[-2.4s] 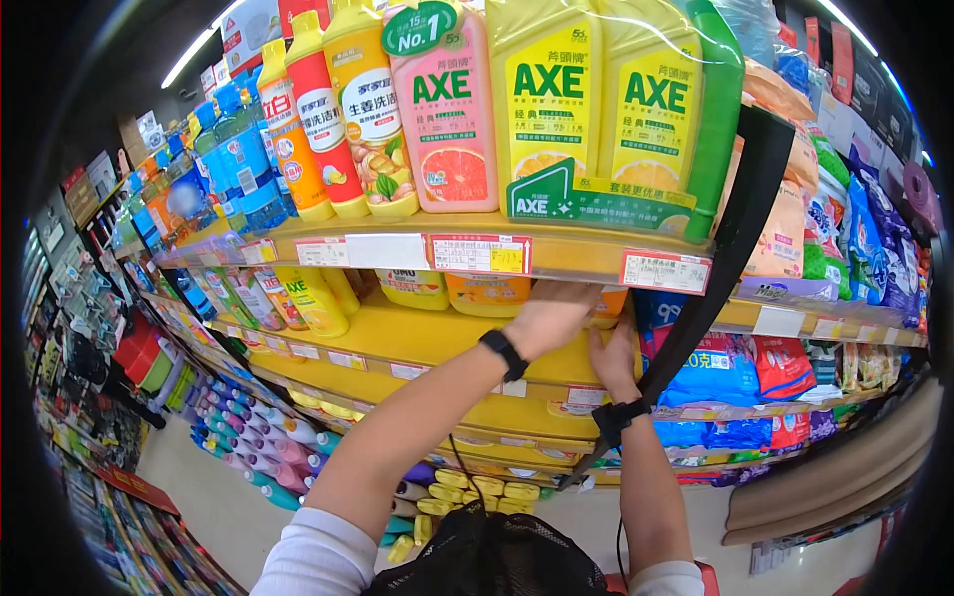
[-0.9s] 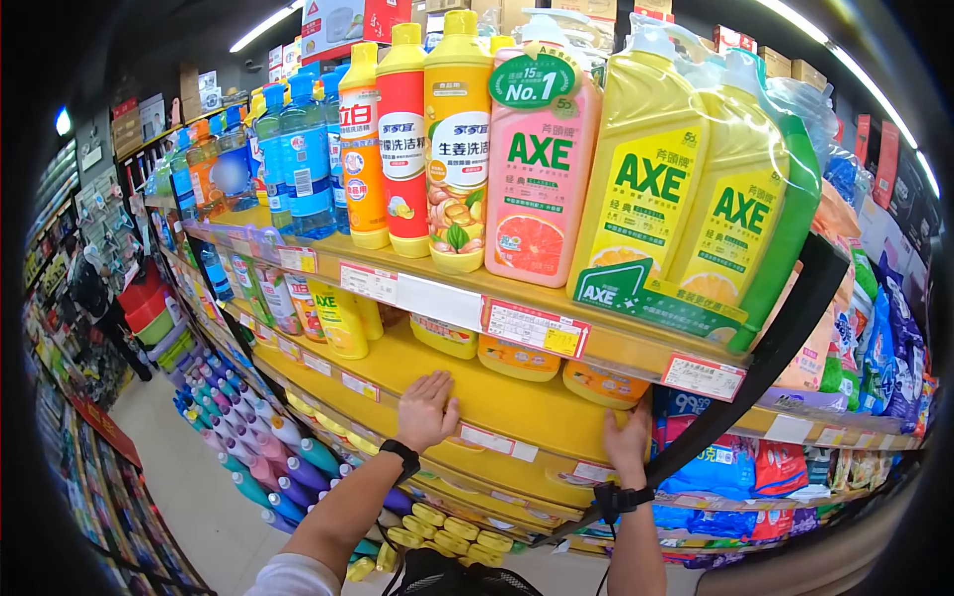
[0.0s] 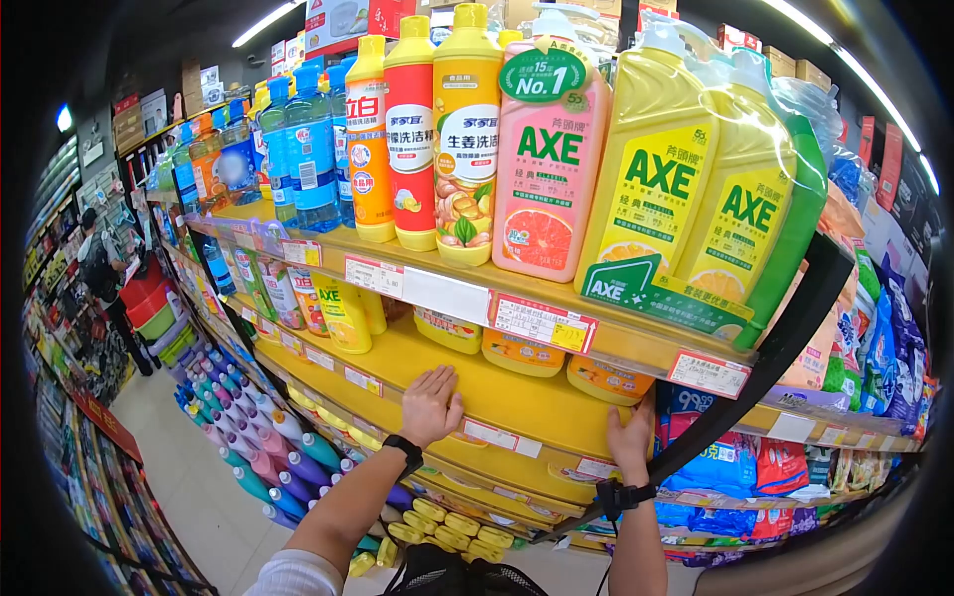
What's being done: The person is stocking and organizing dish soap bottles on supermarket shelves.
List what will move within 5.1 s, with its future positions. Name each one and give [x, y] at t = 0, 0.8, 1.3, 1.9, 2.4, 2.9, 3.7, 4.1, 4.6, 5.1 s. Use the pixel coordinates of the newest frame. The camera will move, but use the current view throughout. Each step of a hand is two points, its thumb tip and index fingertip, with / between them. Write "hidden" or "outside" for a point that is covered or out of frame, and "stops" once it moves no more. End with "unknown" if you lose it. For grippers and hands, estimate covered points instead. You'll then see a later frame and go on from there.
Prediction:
yellow OMO dish soap jug: [447, 329] [447, 329] [447, 329] [447, 329] [447, 329] [453, 332] [445, 332] [430, 347] stops
orange Liby dish soap jug: [610, 380] [610, 380] [610, 380] [610, 380] [610, 380] [610, 380] [610, 380] [610, 380] [605, 373] [551, 360]
right hand: [614, 410]/[644, 388] [614, 410]/[645, 387] [614, 410]/[645, 387] [614, 410]/[645, 388] [613, 411]/[645, 388] [613, 411]/[644, 389] [615, 409]/[644, 388] [613, 409]/[643, 388] [619, 372]/[649, 353] [569, 362]/[589, 349]

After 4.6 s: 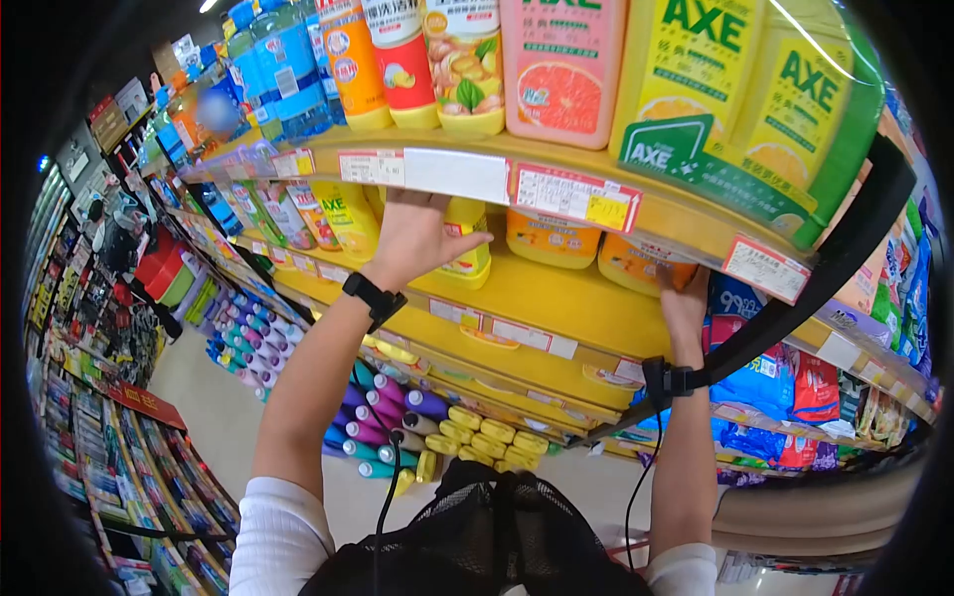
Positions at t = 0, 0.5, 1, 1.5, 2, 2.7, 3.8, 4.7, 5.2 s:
yellow OMO dish soap jug: [452, 246] [454, 247] [462, 251] [486, 257] [630, 296] hidden [643, 279] stops
orange Liby dish soap jug: [644, 265] [584, 250] [543, 250] stops
left hand: [481, 235]/[461, 170] [486, 227]/[462, 175] [484, 220]/[470, 182] [516, 224]/[503, 185] [707, 298]/[706, 259] [706, 261]/[703, 242] [481, 294]/[473, 277] [478, 294]/[472, 278] unknown
right hand: [659, 265]/[690, 246] [604, 252]/[624, 239] [560, 278]/[594, 254] [554, 318]/[589, 285] [637, 339]/[675, 305] [652, 296]/[679, 275] [650, 304]/[685, 280] [653, 308]/[686, 281] [654, 311]/[689, 280]

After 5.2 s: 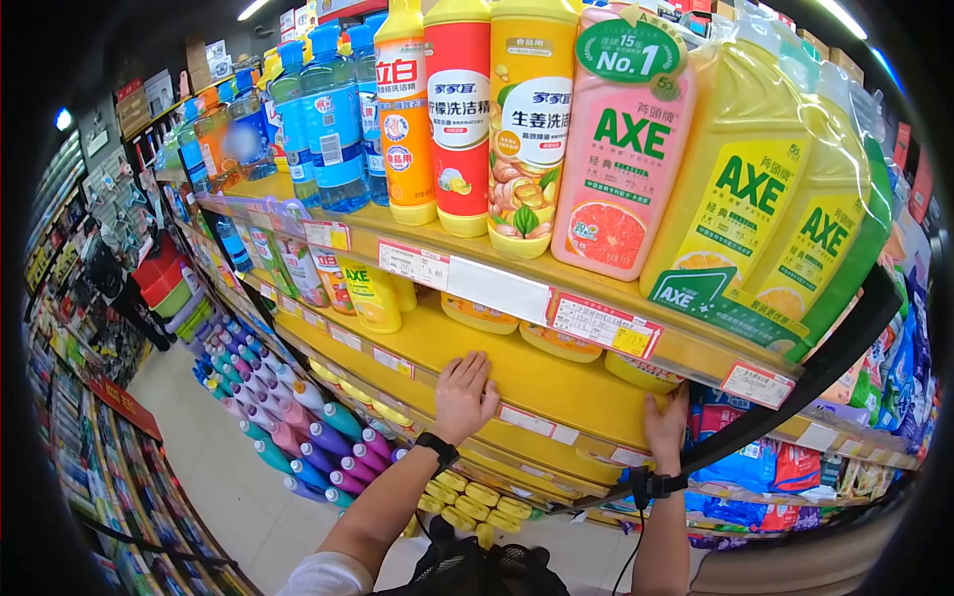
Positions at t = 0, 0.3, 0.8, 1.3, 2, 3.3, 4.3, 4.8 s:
yellow OMO dish soap jug: [642, 372] [642, 372] [642, 372] [642, 372] [642, 372] [633, 364] [567, 339] [567, 339]
orange Liby dish soap jug: [479, 314] [479, 314] [479, 314] [479, 314] [486, 318] [477, 335] [481, 334] [545, 361]
right hand: [650, 400]/[684, 372] [649, 397]/[681, 374] [650, 398]/[685, 374] [649, 398]/[688, 373] [648, 398]/[686, 374] [652, 365]/[681, 347] [584, 378]/[619, 345] [596, 415]/[628, 383]

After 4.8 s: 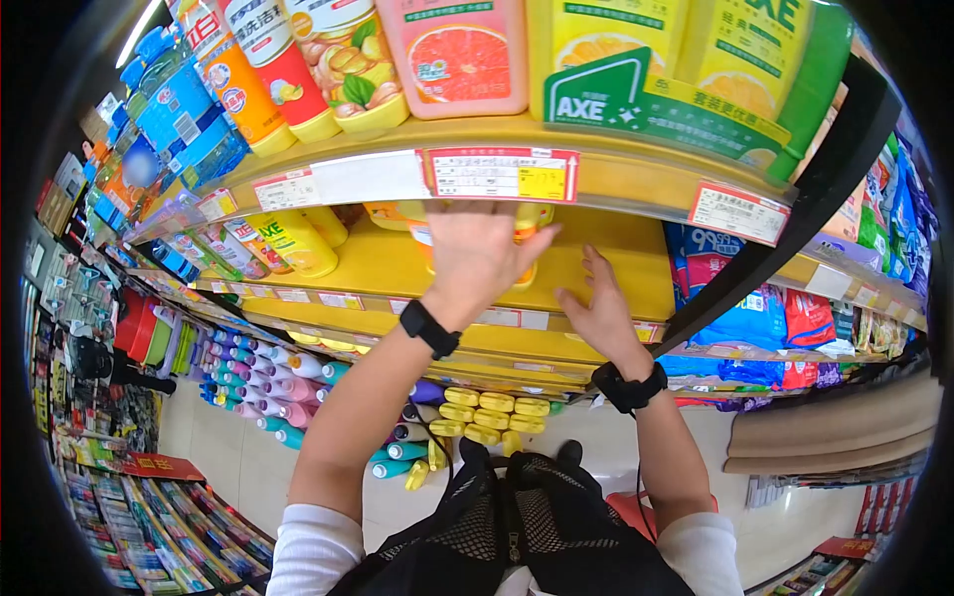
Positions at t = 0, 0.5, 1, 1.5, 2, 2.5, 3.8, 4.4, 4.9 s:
orange Liby dish soap jug: [484, 246] [601, 237] [595, 222] [612, 231] [612, 231] [612, 231] [604, 225] stops
left hand: [547, 228]/[524, 177] [695, 240]/[688, 200] [681, 206]/[673, 182] [448, 270]/[432, 235] [390, 293]/[375, 275] stops
right hand: [560, 291]/[589, 247] [626, 275]/[657, 235] [622, 248]/[652, 214] [625, 262]/[655, 236] [631, 268]/[657, 246] [631, 260]/[655, 240] [605, 237]/[650, 218] [612, 265]/[647, 246] [612, 263]/[645, 246]

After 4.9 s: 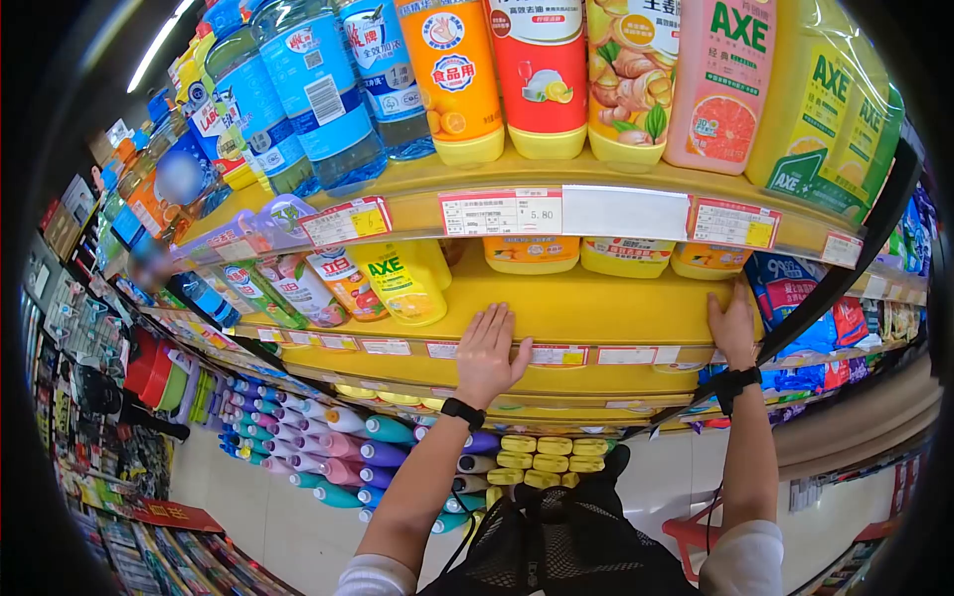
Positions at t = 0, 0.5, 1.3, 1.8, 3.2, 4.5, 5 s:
orange Liby dish soap jug: [531, 253] [531, 253] [531, 253] [545, 256] [536, 283] [691, 290] [714, 270]
left hand: [524, 337]/[509, 314] [527, 336]/[510, 315] [572, 219]/[570, 198] [573, 212]/[566, 167] [588, 268]/[556, 198] [752, 281]/[742, 229] [788, 260]/[777, 233]
right hand: [714, 296]/[736, 278] [715, 296]/[737, 278] [715, 297]/[737, 279] [716, 297]/[737, 280] [706, 250]/[732, 223] [729, 336]/[743, 286] [725, 294]/[750, 261]

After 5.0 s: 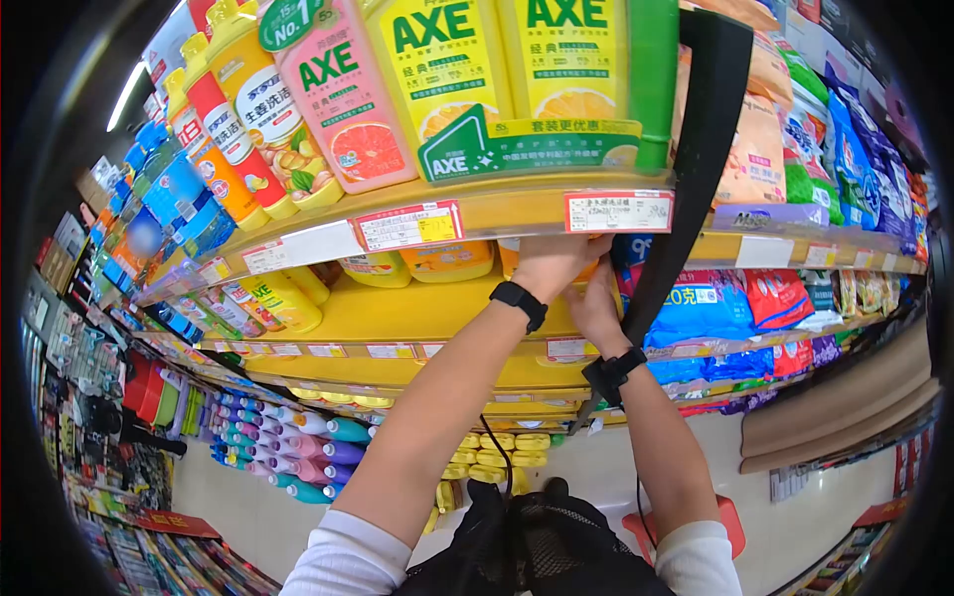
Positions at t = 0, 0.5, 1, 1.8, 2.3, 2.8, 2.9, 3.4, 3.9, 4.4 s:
left hand: [614, 237]/[597, 209] [593, 219]/[584, 202] [435, 315]/[415, 300] [417, 328]/[405, 310] [415, 327]/[404, 309] [415, 328]/[405, 310] [416, 328]/[405, 310] [379, 269]/[348, 240] [391, 239]/[369, 201] unknown

